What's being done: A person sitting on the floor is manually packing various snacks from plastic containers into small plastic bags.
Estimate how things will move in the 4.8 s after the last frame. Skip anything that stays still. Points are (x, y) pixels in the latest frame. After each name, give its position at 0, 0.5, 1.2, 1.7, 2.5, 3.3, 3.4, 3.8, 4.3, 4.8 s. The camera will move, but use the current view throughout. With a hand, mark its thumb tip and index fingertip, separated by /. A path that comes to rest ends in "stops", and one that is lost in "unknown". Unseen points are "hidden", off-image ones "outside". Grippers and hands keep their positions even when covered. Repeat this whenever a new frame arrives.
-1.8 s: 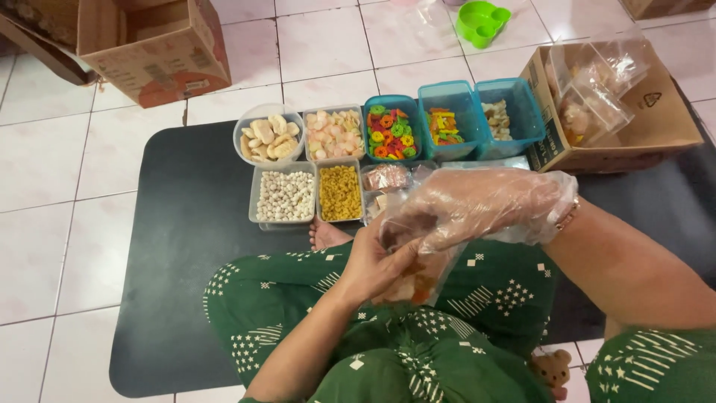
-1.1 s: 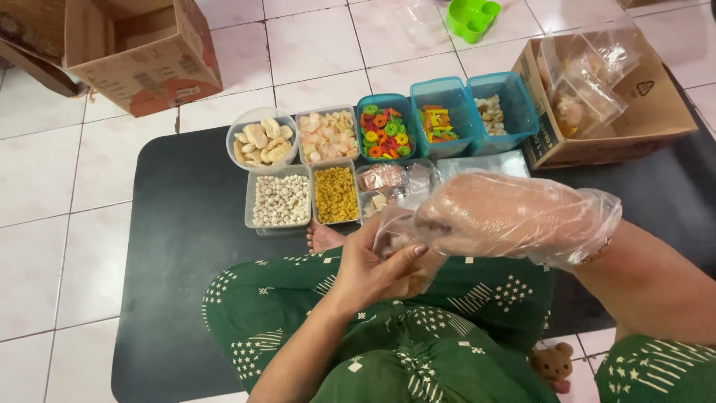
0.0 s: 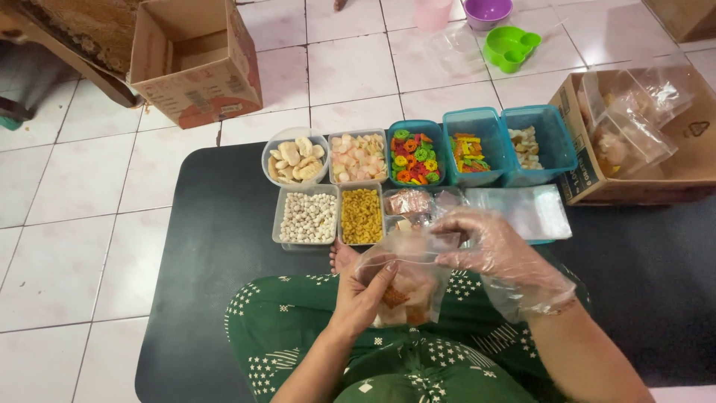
clear zip bag of mixed snacks: (408, 284) (404, 287) (404, 303) (398, 298) (406, 293) (404, 297) (399, 296) (399, 298) (398, 292) (394, 279)
left hand: (393, 269)/(397, 259) (392, 273)/(399, 269) (388, 279)/(392, 257) (385, 274)/(389, 272) (407, 285)/(411, 285) (399, 283)/(400, 285) (394, 280)/(396, 281) (396, 282)/(398, 281) (392, 276)/(393, 275) (381, 256)/(381, 260)
right hand: (438, 266)/(433, 235) (427, 271)/(435, 268) (430, 275)/(428, 270) (428, 276)/(427, 278) (427, 287)/(426, 282) (416, 280)/(425, 288) (414, 284)/(421, 284) (408, 281)/(419, 287) (414, 275)/(420, 278) (418, 258)/(430, 270)

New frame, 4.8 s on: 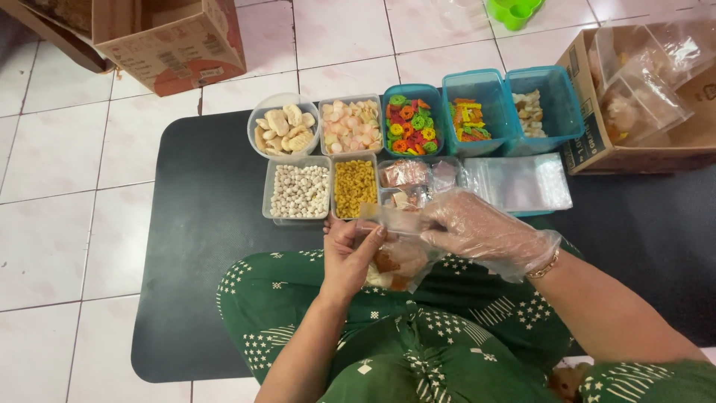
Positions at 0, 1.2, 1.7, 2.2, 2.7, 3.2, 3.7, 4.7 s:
clear zip bag of mixed snacks: (398, 253) (416, 220) (418, 224) (416, 231) (428, 237) (430, 228) (438, 226) (509, 196)
left hand: (384, 229)/(384, 232) (411, 220)/(412, 221) (405, 221)/(405, 225) (413, 226)/(413, 232) (414, 236)/(409, 238) (403, 228)/(402, 230) (398, 213)/(401, 213) (404, 209)/(406, 191)
right hand: (424, 231)/(437, 243) (432, 217)/(436, 225) (438, 222)/(440, 227) (422, 227)/(425, 241) (437, 224)/(442, 234) (459, 228)/(474, 224) (471, 240)/(465, 233) (526, 217)/(520, 214)

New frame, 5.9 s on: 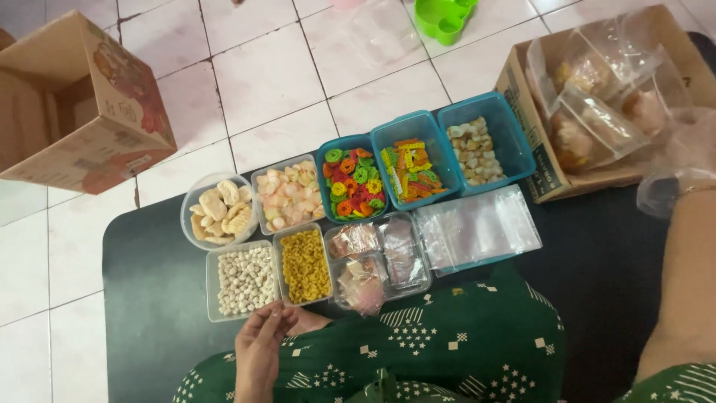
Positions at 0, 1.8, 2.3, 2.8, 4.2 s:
clear zip bag of mixed snacks: (647, 103) (600, 120) stops
right hand: (649, 119)/(661, 122) (476, 235)/(473, 225) (493, 219)/(504, 215) (441, 255)/(456, 251) (424, 252)/(448, 245)

